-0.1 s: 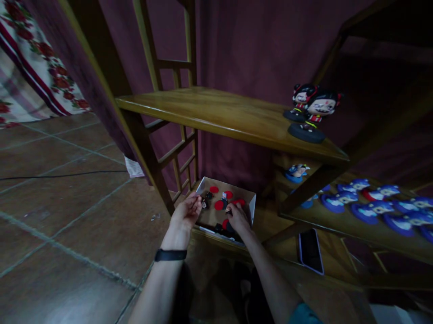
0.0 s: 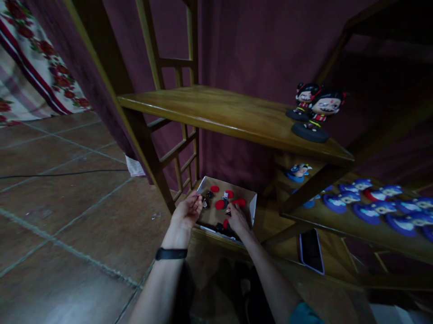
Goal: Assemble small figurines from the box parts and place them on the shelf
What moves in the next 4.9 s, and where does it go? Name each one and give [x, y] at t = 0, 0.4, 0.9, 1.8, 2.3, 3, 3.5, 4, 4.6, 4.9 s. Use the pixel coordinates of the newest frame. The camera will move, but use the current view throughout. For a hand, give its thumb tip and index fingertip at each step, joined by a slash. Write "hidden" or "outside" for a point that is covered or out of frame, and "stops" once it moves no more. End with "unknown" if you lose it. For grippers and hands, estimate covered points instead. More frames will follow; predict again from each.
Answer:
dark gray round base: hidden hidden hidden [232, 218] [214, 206] [185, 192] [204, 197] [223, 202] [223, 206] [224, 207]
small black-haired doll figure: [206, 202] [206, 202] [206, 202] [206, 202] [205, 204] [203, 205] [227, 203] [236, 202] stops
left hand: [198, 198]/[197, 192] [192, 198]/[191, 192] [191, 197]/[189, 191] [196, 198]/[194, 192] [212, 204]/[212, 199] [185, 194]/[186, 188] [203, 201]/[203, 196] [221, 205]/[223, 200] [224, 205]/[224, 204] [225, 206]/[225, 205]
right hand: [229, 216]/[226, 212] [233, 210]/[230, 205] [231, 215]/[227, 213] [234, 221]/[228, 217] [220, 211]/[214, 201] [204, 207]/[200, 202] [225, 205]/[226, 199] [232, 204]/[233, 197] [232, 207]/[231, 200] [233, 208]/[231, 202]

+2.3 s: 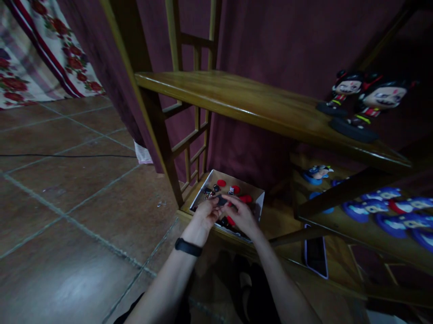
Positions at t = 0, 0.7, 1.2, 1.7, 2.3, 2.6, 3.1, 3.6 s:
dark gray round base: [222, 201] [193, 184] [212, 190] [231, 198] [231, 201] stops
small black-haired doll figure: [210, 197] [209, 198] [236, 199] [246, 199] [244, 201] [245, 202] [243, 204] [238, 196]
left hand: [219, 198]/[220, 193] [194, 186]/[194, 180] [211, 194]/[211, 189] [229, 200]/[231, 196] [233, 200]/[233, 199] [234, 201]/[233, 201] [234, 202]/[232, 203] [231, 201]/[230, 200]
right hand: [228, 207]/[222, 196] [210, 200]/[207, 195] [234, 201]/[235, 195] [241, 201]/[242, 193] [241, 203]/[240, 196] [242, 204]/[240, 198] [241, 206]/[237, 197] [241, 205]/[244, 187]

